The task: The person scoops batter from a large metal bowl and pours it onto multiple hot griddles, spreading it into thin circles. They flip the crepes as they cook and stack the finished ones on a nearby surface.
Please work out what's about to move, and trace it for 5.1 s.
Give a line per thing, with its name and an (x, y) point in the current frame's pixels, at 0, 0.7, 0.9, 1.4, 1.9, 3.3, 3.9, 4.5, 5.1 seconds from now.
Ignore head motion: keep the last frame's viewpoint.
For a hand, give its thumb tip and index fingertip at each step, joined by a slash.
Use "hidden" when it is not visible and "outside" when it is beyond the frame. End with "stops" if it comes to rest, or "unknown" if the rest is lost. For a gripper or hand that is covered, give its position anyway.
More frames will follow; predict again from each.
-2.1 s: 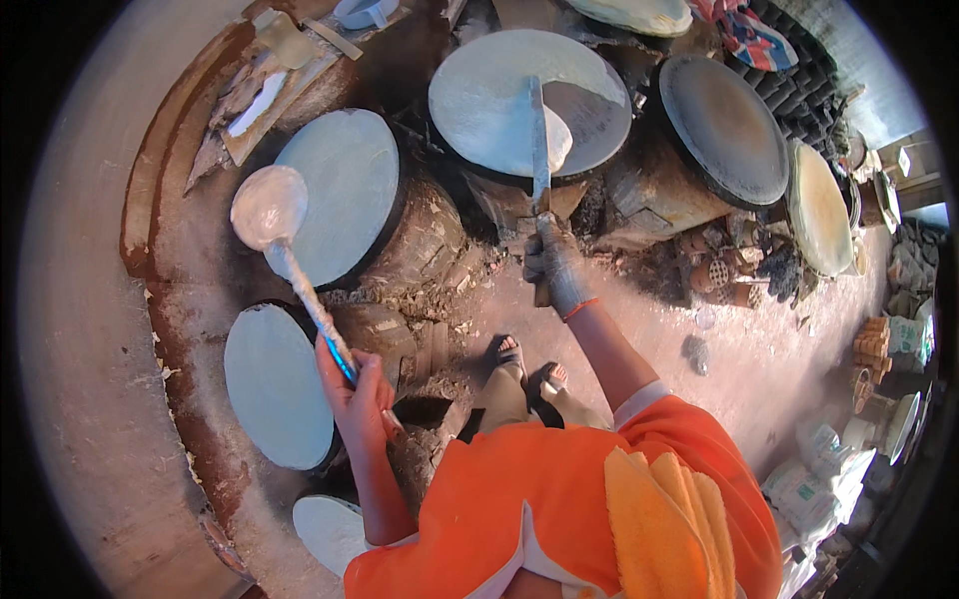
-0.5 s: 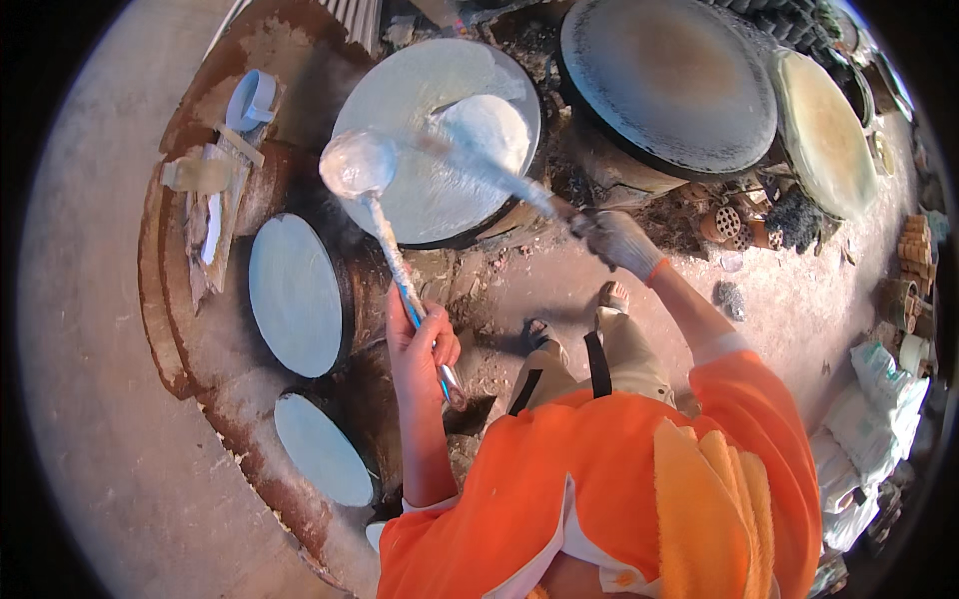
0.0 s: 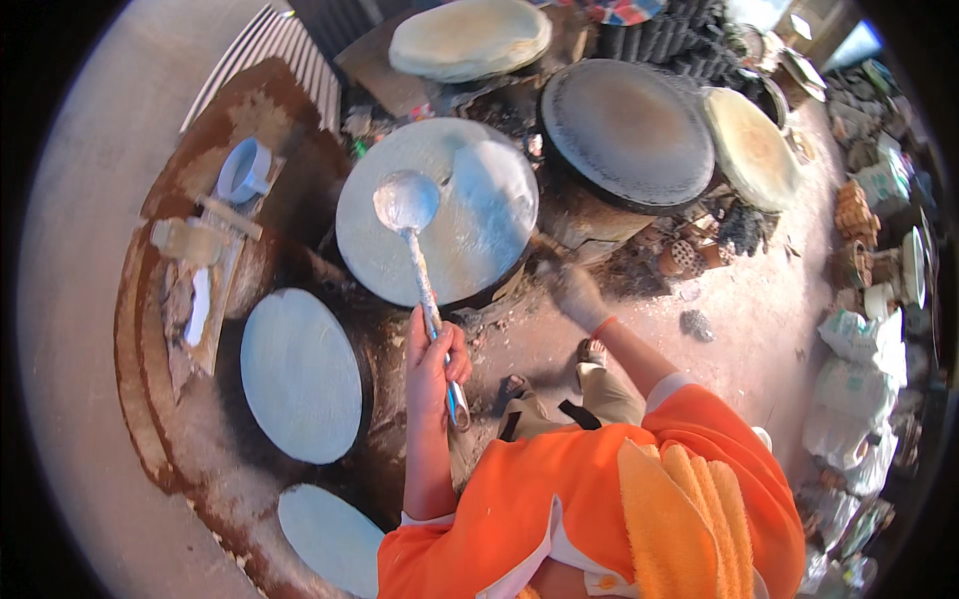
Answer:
metal ladle with blue handle: (421, 277) (398, 183) (391, 224) (442, 297) (468, 142) (569, 77) (548, 125) (563, 135) (544, 152)
long spatula with wooden handle: (524, 232) (495, 217) (509, 246) (470, 265) (467, 297) (681, 160) (656, 132) (619, 125) (640, 145)
left hand: (449, 328)/(435, 294) (400, 199)/(406, 192) (408, 252)/(405, 249) (462, 309)/(464, 306) (433, 187)/(492, 157) (573, 115)/(570, 113) (558, 168)/(562, 153) (581, 171)/(576, 163) (558, 192)/(542, 172)
right hand: (547, 262)/(545, 245) (528, 252)/(521, 234) (553, 290)/(543, 272) (492, 299)/(500, 317) (509, 319)/(498, 303) (676, 198)/(680, 184) (670, 162)/(665, 151) (647, 160)/(639, 156) (675, 184)/(661, 173)

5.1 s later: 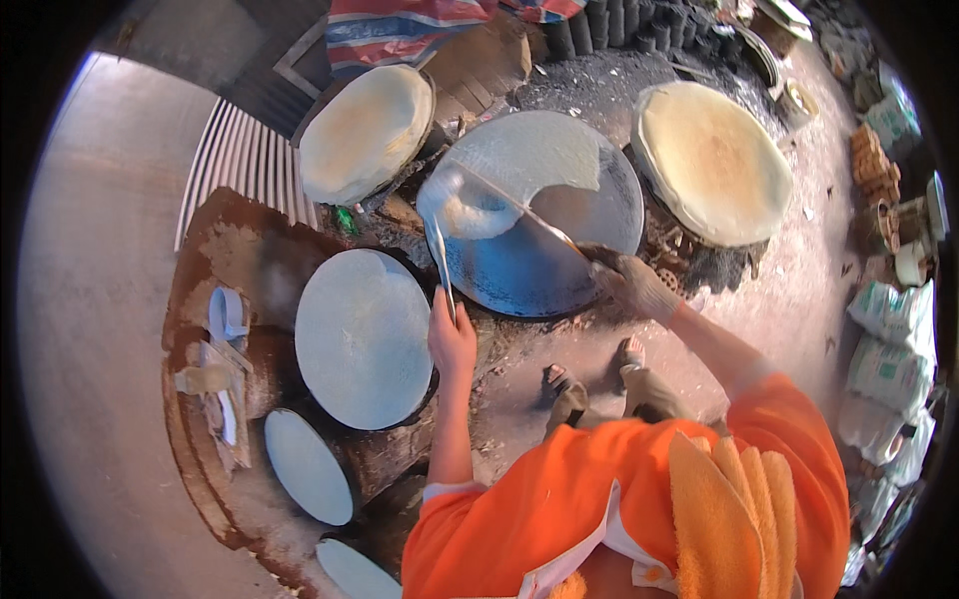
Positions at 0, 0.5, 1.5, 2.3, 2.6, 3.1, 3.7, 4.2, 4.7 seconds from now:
metal ladle with blue handle: (444, 262) (476, 373) (385, 445) (435, 396) (467, 393) (515, 336) (516, 296) (484, 301) (496, 243)
long spatula with wooden handle: (548, 228) (570, 297) (543, 328) (587, 291) (620, 265) (627, 235) (623, 183) (592, 248) (594, 211)
left hand: (461, 303)/(443, 286) (486, 433)/(470, 412) (424, 495)/(410, 464) (476, 440)/(458, 403) (515, 439)/(490, 404) (558, 391)/(534, 353) (546, 358)/(539, 324) (494, 347)/(499, 321) (497, 275)/(505, 257)
right hand: (593, 270)/(580, 253) (633, 322)/(618, 318) (558, 373)/(556, 390) (608, 338)/(614, 357) (666, 309)/(662, 318) (676, 272)/(677, 284) (643, 234)/(644, 219) (612, 310)/(606, 278) (623, 271)/(615, 246)

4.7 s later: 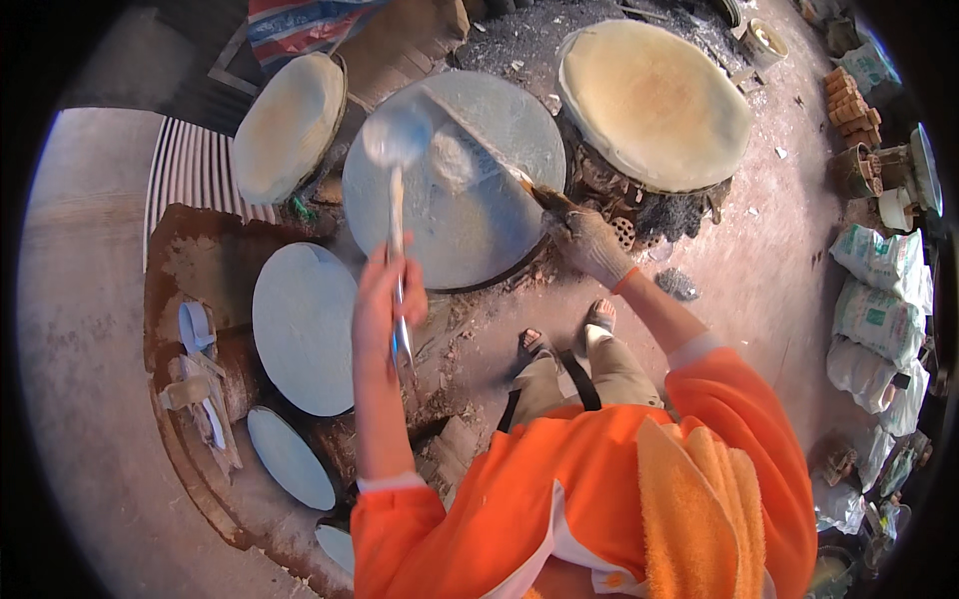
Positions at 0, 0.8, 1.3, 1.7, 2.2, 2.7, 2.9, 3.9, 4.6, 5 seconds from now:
metal ladle with blue handle: (396, 225) (406, 307) (398, 377) (421, 533) outside outside outside outside outside outside
long spatula with wooden handle: (509, 169) (464, 248) (401, 357) (368, 419) outside outside outside outside outside outside
thin round crepe: hidden hidden outside outside outside outside outside outside outside (607, 578)
left hand: (400, 257)/(410, 236) (403, 332)/(419, 317) (407, 398)/(415, 373) (433, 535)/(437, 524) outside outside outside outside outside outside
right hand: (550, 228)/(539, 203) (508, 291)/(509, 282) (527, 284)/(531, 285) (445, 414)/(433, 401) outside (499, 594)/outside outside outside outside outside

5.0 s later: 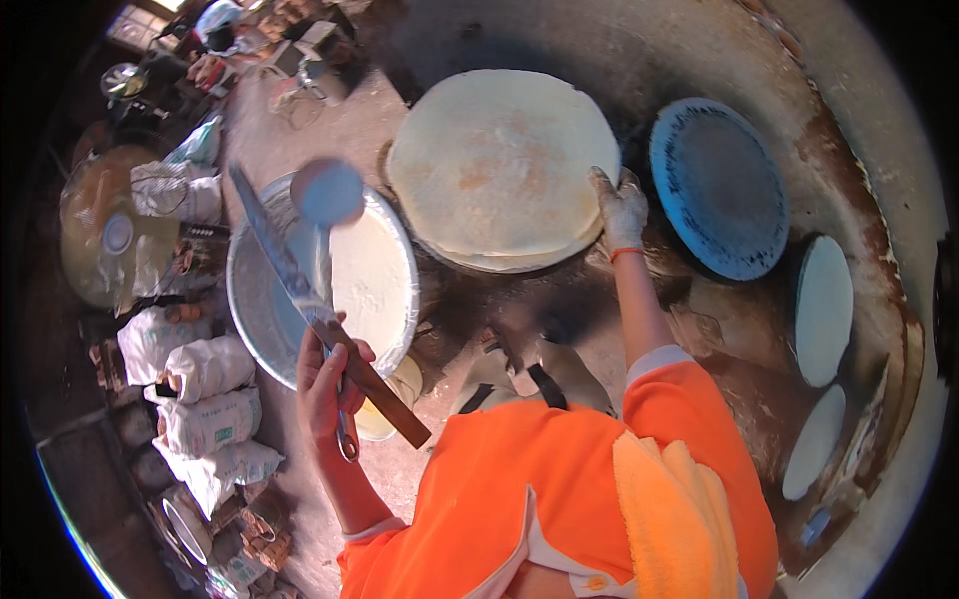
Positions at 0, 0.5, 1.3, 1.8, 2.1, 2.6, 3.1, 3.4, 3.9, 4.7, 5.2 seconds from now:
metal ladle with blue handle: (327, 292) (310, 244) (705, 488) (657, 538) (656, 518) (647, 380) (657, 339) (687, 319) (810, 268) (804, 313) (833, 302)
long spatula with wooden handle: (321, 317) (304, 279) (669, 487) (646, 536) (648, 516) (613, 391) (637, 361) (667, 346) (784, 304) (795, 326) (827, 314)
thin round crepe with brown spots: (503, 162) (512, 147) outside outside stops
thin round crepe: (502, 262) (478, 262) outside outside hidden hidden hidden hidden hidden hidden hidden
thin round crepe: (824, 310) (824, 310) (824, 310) (824, 310) (824, 310) (824, 310) (824, 310) (814, 316) (824, 326) (828, 323) (835, 327)
left hand: (334, 344)/(338, 314) (307, 299)/(324, 265) (648, 491)/(666, 486) (641, 534)/(645, 539) (635, 529)/(638, 521) (596, 410)/(617, 394) (623, 367)/(646, 360) (655, 358)/(674, 343) (783, 313)/(787, 294) (789, 337)/(795, 328) (826, 332)/(822, 311)
right hand: (593, 173)/(615, 171) (616, 172)/(623, 170) outside outside (590, 579)/(599, 577) (634, 435)/(636, 409) (772, 376)/(770, 373) (800, 369)/(787, 373) (764, 355)/(758, 345) (798, 376)/(801, 366) (796, 375)/(801, 360)

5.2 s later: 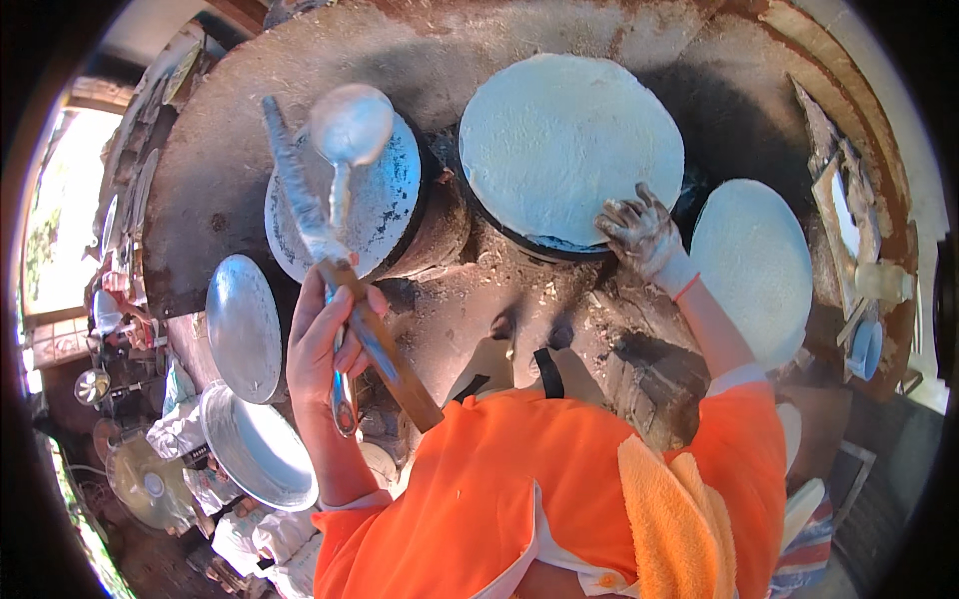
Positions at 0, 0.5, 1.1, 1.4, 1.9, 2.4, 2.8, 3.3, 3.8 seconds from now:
metal ladle with blue handle: (340, 232) (366, 217) (559, 211) (707, 307) (796, 380) (546, 327) (400, 429) (308, 517) (285, 517)
long spatula with wooden handle: (333, 262) (356, 244) (524, 237) (677, 328) (765, 410) (526, 350) (377, 409) (280, 418) (296, 481)
thin round crepe: (571, 150) (577, 70) (894, 417) (814, 534) (782, 550) (793, 550) hidden hidden hidden
left hand: (337, 288)/(352, 252) (354, 260)/(373, 238) (512, 243)/(535, 233) (673, 329)/(689, 320) (754, 432)/(766, 398) (519, 370)/(534, 347) (433, 450)/(423, 428) (321, 527)/(317, 517) (289, 519)/(288, 513)
right hand: (616, 241)/(603, 220) (690, 96)/(700, 79) (884, 508)/(887, 504) (770, 558)/(776, 559) (754, 564)/(758, 556) (697, 388)/(690, 378) (466, 470)/(457, 451) (305, 438)/(298, 417) (301, 478)/(307, 479)

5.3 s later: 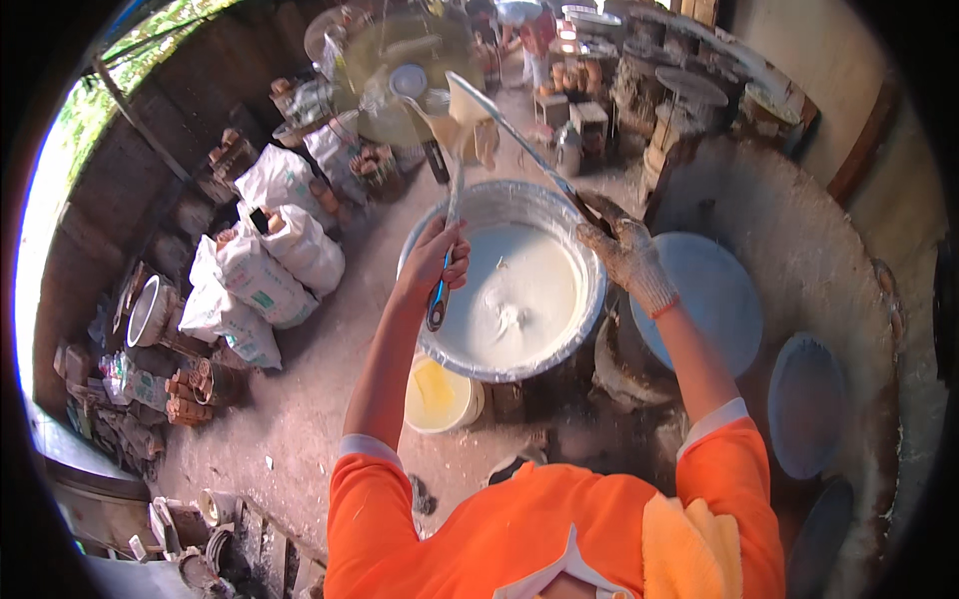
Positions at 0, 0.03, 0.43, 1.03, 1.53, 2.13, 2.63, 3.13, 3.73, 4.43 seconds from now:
metal ladle with blue handle: (453, 210) (454, 224) (431, 245) (697, 270) (710, 311) (696, 276) (677, 281) (657, 288) (683, 252) (601, 340)
long spatula with wooden handle: (554, 177) (555, 196) (507, 252) (726, 355) (732, 364) (731, 382) (707, 315) (716, 318) (688, 321) (707, 316)
left hand: (451, 217)/(458, 223) (452, 235)/(461, 241) (417, 251)/(437, 251) (687, 294)/(685, 290) (674, 330)/(698, 313) (668, 294)/(688, 277) (664, 311)/(674, 285) (638, 320)/(647, 296) (678, 275)/(679, 258) (578, 387)/(591, 359)
right hand: (583, 228)/(585, 196) (580, 243)/(585, 211) (533, 285)/(535, 266) (717, 409)/(722, 385) (717, 389)/(728, 380) (710, 404)/(723, 400) (696, 348)/(710, 333) (708, 349)/(719, 331) (695, 352)/(699, 333) (706, 350)/(701, 348)

